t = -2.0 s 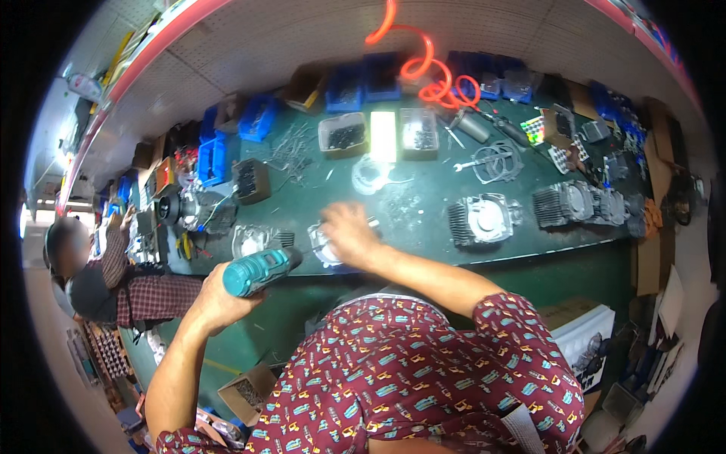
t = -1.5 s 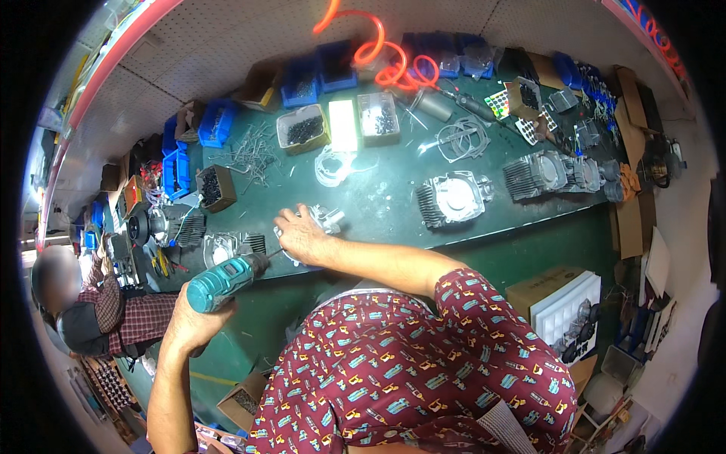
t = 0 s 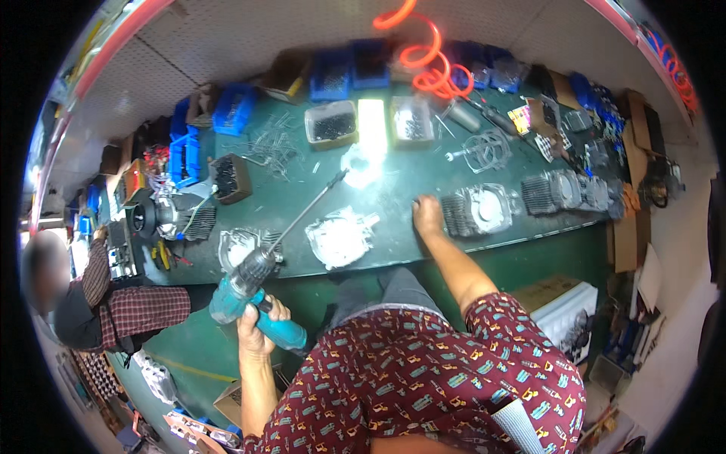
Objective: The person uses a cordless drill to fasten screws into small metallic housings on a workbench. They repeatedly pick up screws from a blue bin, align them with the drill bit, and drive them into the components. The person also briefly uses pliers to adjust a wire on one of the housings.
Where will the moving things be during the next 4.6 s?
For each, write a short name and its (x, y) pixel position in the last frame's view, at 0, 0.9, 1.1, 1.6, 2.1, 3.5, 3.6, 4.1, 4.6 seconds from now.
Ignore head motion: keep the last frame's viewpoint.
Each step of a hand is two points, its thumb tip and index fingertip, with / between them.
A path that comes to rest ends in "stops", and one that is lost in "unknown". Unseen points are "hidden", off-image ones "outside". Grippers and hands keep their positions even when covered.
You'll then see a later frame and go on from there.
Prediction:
teal cordless drill: (240, 291) (237, 302) (238, 303) (230, 307) (227, 320) (216, 329) (217, 329) (255, 300) (259, 279)
thin metal screw: hidden (340, 186) (341, 193) (347, 213) (344, 227) hidden hidden hidden hidden
left hand: (245, 307)/(268, 299) (251, 316)/(262, 307) (252, 317)/(263, 308) (248, 322)/(253, 308) (247, 336)/(249, 318) (241, 342)/(232, 327) (240, 343)/(231, 326) (264, 316)/(252, 301) (269, 304)/(254, 288)
right hand: (415, 204)/(418, 201) (344, 192)/(346, 177) (345, 200)/(345, 185) (357, 214)/(350, 205) (354, 225)/(343, 215) (330, 243)/(321, 237) (328, 244)/(318, 237) (330, 238)/(315, 230) (333, 217)/(323, 196)

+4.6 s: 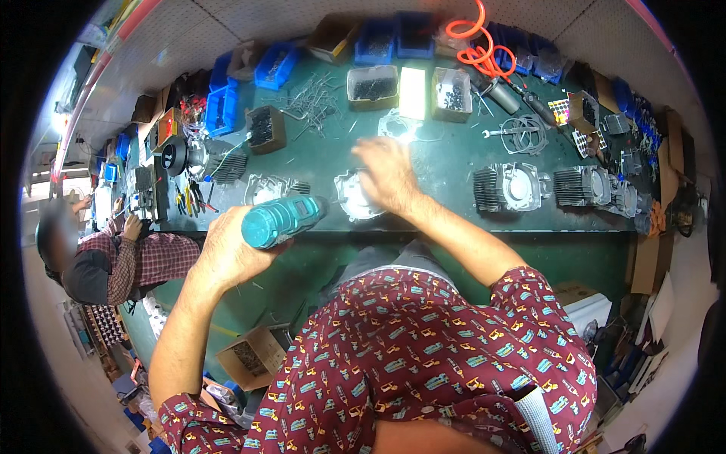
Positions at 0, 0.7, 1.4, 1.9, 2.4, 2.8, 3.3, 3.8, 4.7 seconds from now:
teal cordless drill: (280, 220) (272, 224) (271, 223) (268, 226) (267, 230) (270, 229) (279, 222) (289, 221) (290, 213)
left hand: (287, 246)/(274, 229) (281, 246)/(269, 232) (286, 249)/(282, 232) (283, 252)/(281, 230) (281, 253)/(271, 232) (284, 257)/(282, 232) (290, 252)/(282, 231) (299, 251)/(290, 228) (300, 245)/(292, 222)
right hand: (364, 175)/(357, 152) (365, 181)/(356, 173) (364, 183)/(353, 176) (362, 184)/(352, 177) (363, 184)/(354, 176) (360, 180)/(354, 164) (344, 201)/(342, 194) (349, 204)/(346, 196) (353, 201)/(349, 196)

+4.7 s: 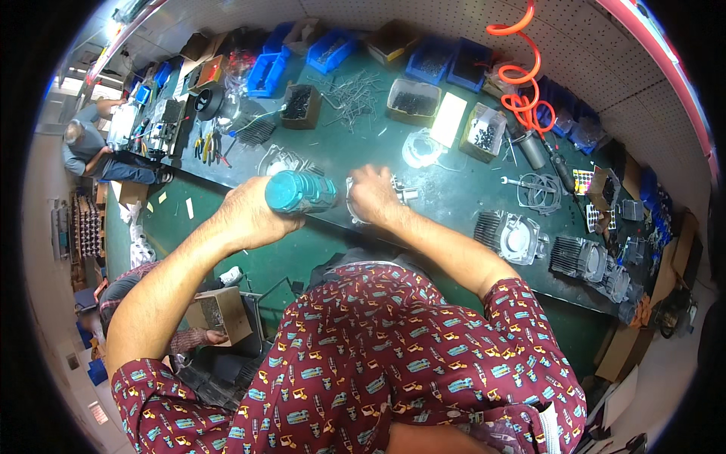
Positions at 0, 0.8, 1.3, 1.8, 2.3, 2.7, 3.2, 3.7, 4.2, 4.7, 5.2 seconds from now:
teal cordless drill: (299, 192) (292, 211) (233, 224) (259, 221) (243, 228) (229, 240) (217, 257) (186, 253) (181, 276) (169, 255) (161, 223)
silver finned metal housing: (374, 202) (377, 202) (387, 198) (407, 199) (400, 196) stops
yellow-handled pliers: (209, 145) (209, 145) (209, 145) (209, 145) (209, 145) (209, 145) (209, 145) (209, 145) (230, 137) (195, 142) (164, 151)
thin metal screw: hidden hidden hidden hidden (381, 151) (374, 130) (290, 152) (238, 171) (206, 185) (190, 168) (200, 130)
left hand: (298, 224)/(298, 201) (291, 241)/(281, 223) (254, 242)/(253, 220) (274, 242)/(275, 223) (262, 248)/(266, 229) (251, 254)/(254, 241) (236, 269)/(236, 256) (196, 263)/(206, 252) (188, 281)/(198, 274) (175, 263)/(184, 255) (168, 237)/(178, 226)
right hand: (359, 200)/(357, 195) (366, 204)/(365, 197) (380, 201)/(380, 197) (397, 197)/(399, 192) (379, 161)/(378, 154) (349, 151)/(345, 144) (310, 160)/(309, 165) (201, 161)/(201, 157) (233, 153)/(248, 142) (212, 157)/(216, 153) (201, 175)/(192, 173)

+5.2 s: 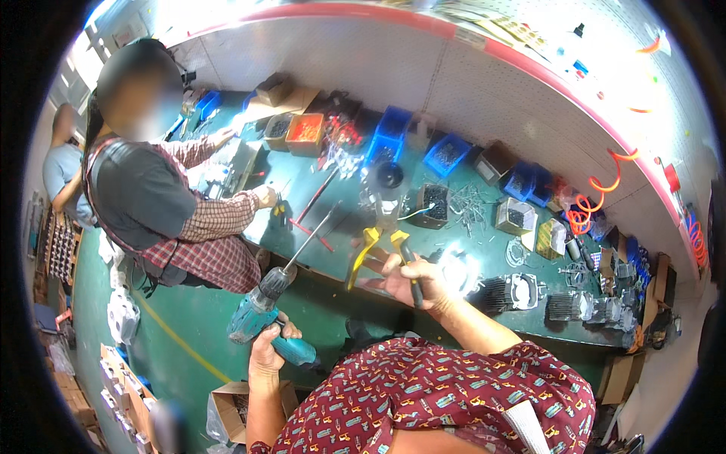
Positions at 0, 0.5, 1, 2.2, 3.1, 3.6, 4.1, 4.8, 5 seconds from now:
teal cordless drill: (258, 309) (280, 292) (282, 290) (283, 299) (321, 269) (340, 271) (321, 285) (268, 225) (268, 218)
yellow-handled pliers: (383, 238) (434, 228) (434, 231) (435, 241) (485, 262) (474, 240) (471, 243) hidden hidden
thin metal screw: (335, 208) (384, 200) (390, 202) (399, 210) hidden hidden hidden hidden hidden
left hand: (275, 329)/(282, 316) (300, 316)/(307, 300) (304, 315)/(310, 301) (306, 323)/(310, 310) (326, 292)/(339, 284) (347, 293)/(358, 288) (336, 311)/(350, 299) (271, 244)/(285, 246) (267, 236)/(283, 237)
right hand: (407, 274)/(388, 268) (435, 276)/(411, 244) (434, 273)/(414, 245) (442, 276)/(430, 268) (458, 288)/(461, 267) (454, 253)/(464, 242) (454, 257)/(467, 250) (448, 206)/(452, 203) (428, 192)/(430, 189)

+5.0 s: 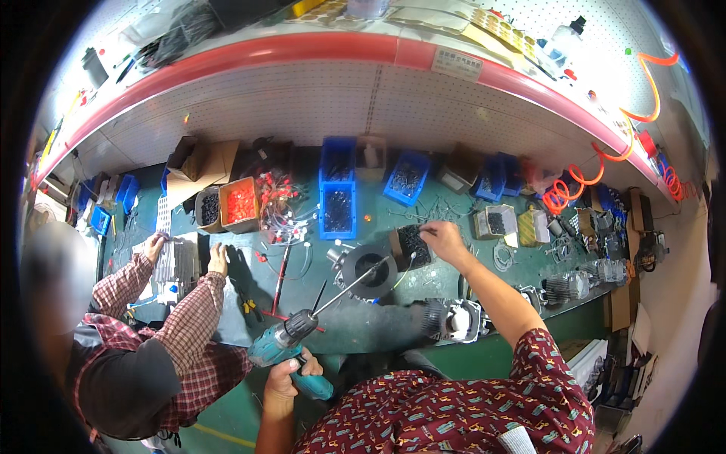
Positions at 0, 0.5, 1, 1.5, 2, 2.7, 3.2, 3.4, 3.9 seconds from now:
teal cordless drill: (279, 342) (269, 336) (267, 343) (269, 340) (271, 334) (272, 332) (269, 332) (260, 329) (256, 315)
left hand: (292, 364)/(306, 355) (282, 355)/(296, 346) (277, 360)/(288, 352) (282, 356)/(293, 350) (286, 351)/(296, 343) (286, 348)/(296, 342) (281, 349)/(293, 343) (277, 346)/(287, 338) (274, 339)/(285, 327)
right hand: (422, 234)/(422, 228) (359, 171)/(353, 172) (337, 164)/(337, 167) (336, 165)/(336, 167) (337, 169)/(336, 167) (343, 170)/(339, 169) (341, 171)/(339, 169) (341, 161)/(345, 158) (426, 201)/(417, 196)

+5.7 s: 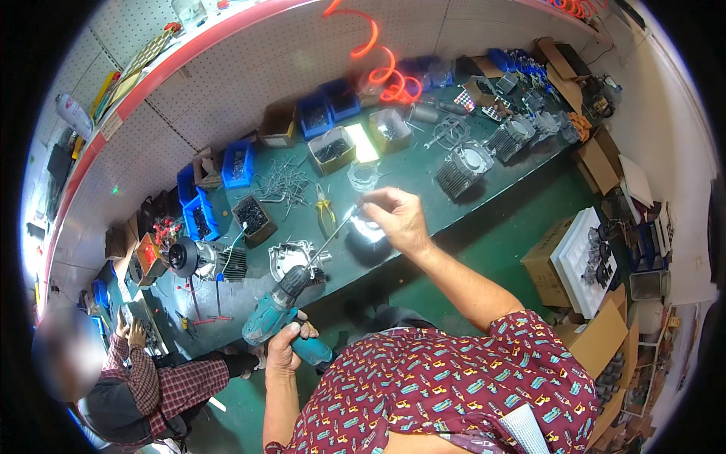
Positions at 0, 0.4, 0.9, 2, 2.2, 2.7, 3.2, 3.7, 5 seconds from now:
teal cordless drill: (273, 313) (270, 317) (268, 319) (316, 279) (314, 273) (316, 244) (322, 234) (319, 243) (311, 264)
silver finned metal housing: (366, 228) (366, 228) (366, 228) (370, 229) (369, 230) (366, 228) (360, 233) (359, 235) (356, 239)
left hand: (294, 327)/(301, 316) (294, 330)/(300, 318) (292, 332)/(297, 320) (335, 293)/(319, 284) (332, 288)/(317, 279) (326, 264)/(316, 252) (328, 255)/(320, 243) (330, 260)/(314, 250) (327, 281)/(313, 267)
right hand: (367, 207)/(362, 200) (364, 208)/(360, 202) (367, 219)/(361, 209) (365, 228)/(347, 221) (367, 231)/(345, 224) (359, 215)/(347, 209) (365, 214)/(357, 209) (363, 215)/(355, 212) (360, 219)/(353, 216)

